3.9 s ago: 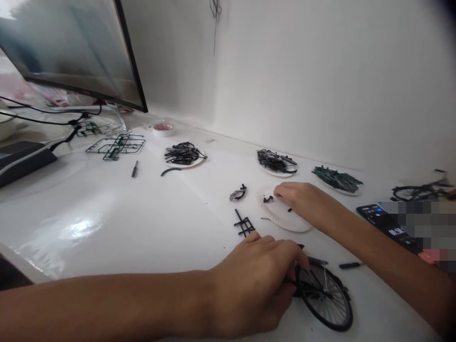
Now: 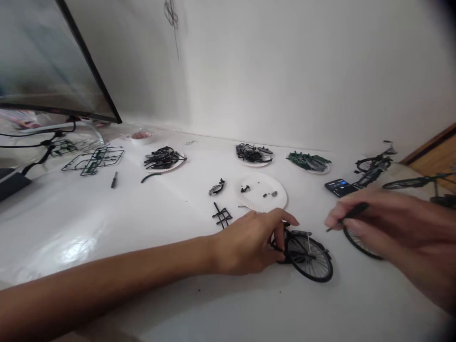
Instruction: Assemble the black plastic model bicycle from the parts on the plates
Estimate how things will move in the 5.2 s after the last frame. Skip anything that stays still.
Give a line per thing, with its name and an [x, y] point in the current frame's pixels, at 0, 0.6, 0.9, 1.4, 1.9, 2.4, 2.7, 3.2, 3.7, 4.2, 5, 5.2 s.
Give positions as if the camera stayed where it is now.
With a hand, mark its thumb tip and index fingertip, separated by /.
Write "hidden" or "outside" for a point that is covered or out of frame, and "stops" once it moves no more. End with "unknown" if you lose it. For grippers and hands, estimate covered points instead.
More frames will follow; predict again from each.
slim black screwdriver: hidden [301, 234] [300, 236] [299, 238] [300, 240] [299, 242] [298, 242] [298, 240] [299, 245] [299, 238] stops
left hand: [282, 261]/[297, 229] [285, 258]/[292, 241] [284, 257]/[292, 240] [286, 258]/[292, 239] [285, 256]/[293, 240] [285, 256]/[291, 246] [285, 256]/[293, 245] [285, 257]/[292, 244] [284, 255]/[294, 244] [284, 257]/[292, 244] stops

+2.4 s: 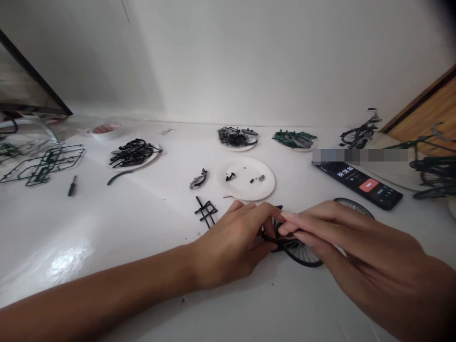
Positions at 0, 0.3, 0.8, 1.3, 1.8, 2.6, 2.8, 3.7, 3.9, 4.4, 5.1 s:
black model bicycle frame with rear wheel: [283, 242] [282, 243] [282, 244] [283, 244] [282, 243] [283, 243] [284, 243] [283, 243] [282, 242] [282, 243] [282, 232]
slim black screwdriver: [289, 234] [288, 234] [287, 231] [288, 238] [288, 229] [291, 229] [292, 230] [289, 226] [288, 223] [293, 225] [285, 239]
left hand: [276, 245]/[281, 234] [276, 245]/[284, 233] [276, 246]/[283, 232] [275, 245]/[285, 231] [275, 246]/[283, 231] [273, 245]/[280, 233] [273, 244]/[281, 232] [273, 245]/[288, 217] [273, 244]/[285, 220] [272, 246]/[290, 208] [269, 239]/[288, 210]
right hand: [304, 233]/[279, 221] [306, 231]/[280, 216] [296, 226]/[275, 213] [296, 234]/[284, 234] [299, 225]/[280, 221] [297, 225]/[282, 220] [301, 227]/[281, 223] [287, 222]/[288, 228] [295, 223]/[274, 215] [288, 224]/[283, 225] [288, 233]/[279, 240]

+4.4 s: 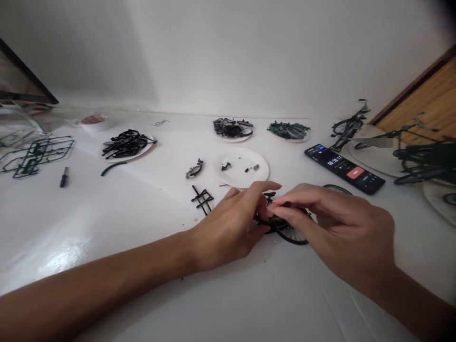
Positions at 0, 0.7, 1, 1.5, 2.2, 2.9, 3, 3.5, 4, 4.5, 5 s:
black model bicycle frame with rear wheel: [274, 223] [274, 214] [280, 220] [279, 221] [284, 213] [279, 216] [279, 220] [281, 224] [270, 214] [276, 192] [281, 190]
slim black screwdriver: [284, 205] [277, 218] [291, 201] [277, 212] [290, 210] [293, 186] [292, 187] [291, 197] hidden hidden hidden
left hand: [266, 227]/[282, 191] [263, 221]/[281, 193] [266, 224]/[282, 198] [263, 225]/[279, 189] [265, 226]/[282, 192] [261, 210]/[270, 207] [264, 210]/[268, 208] [261, 242]/[271, 217] [249, 215]/[269, 213] [243, 202]/[267, 202] [255, 216]/[251, 197]
right hand: [280, 204]/[275, 205] [279, 213]/[271, 217] [292, 207]/[279, 189] [280, 202]/[272, 209] [273, 208]/[280, 214] [282, 182]/[279, 188] [284, 184]/[280, 189] [289, 181]/[284, 185] [279, 250]/[262, 191] [283, 215]/[276, 176] [284, 204]/[283, 175]

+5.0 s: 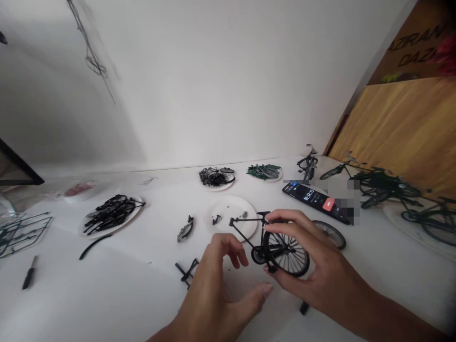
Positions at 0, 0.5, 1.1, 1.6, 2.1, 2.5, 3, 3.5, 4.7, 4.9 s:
black model bicycle frame with rear wheel: [268, 246] [256, 248] [262, 259] [260, 277] [262, 265] [261, 282] [262, 267] [261, 251] [266, 230] [287, 215]
left hand: [251, 282]/[243, 260] [246, 261]/[245, 250] [246, 257]/[240, 256] [243, 251]/[247, 251] [255, 272]/[254, 273] [250, 264]/[245, 269] [252, 282]/[268, 267] [244, 264]/[246, 254] [246, 268]/[270, 256] [235, 264]/[262, 258]
right hand: [275, 259]/[265, 233] [266, 257]/[261, 230] [273, 235]/[266, 225] [266, 246]/[260, 240] [269, 239]/[263, 234] [265, 251]/[257, 244] [270, 239]/[262, 232] [276, 233]/[269, 231] [276, 276]/[255, 235] [286, 221]/[273, 215]

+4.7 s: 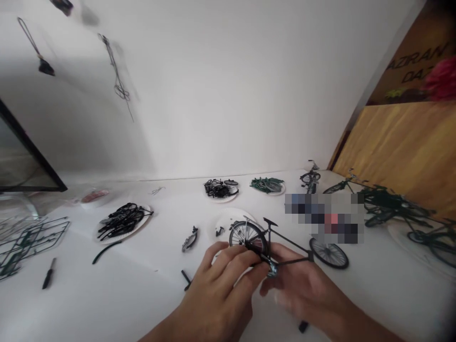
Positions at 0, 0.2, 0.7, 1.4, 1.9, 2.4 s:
black model bicycle frame with rear wheel: [265, 244] [286, 231] [291, 218] [263, 256] [263, 262] [264, 263]
small black pedal crank piece: [219, 231] [219, 231] [219, 231] [223, 220] hidden hidden
left hand: [246, 281]/[269, 270] [236, 276]/[261, 271] [211, 239]/[217, 233] [220, 219]/[228, 215] [261, 276]/[273, 270] [264, 283]/[279, 284]
right hand: [273, 289]/[255, 249] [285, 236]/[274, 230] [293, 228]/[289, 224] [268, 266]/[257, 260] [281, 287]/[255, 269] [280, 285]/[252, 270]

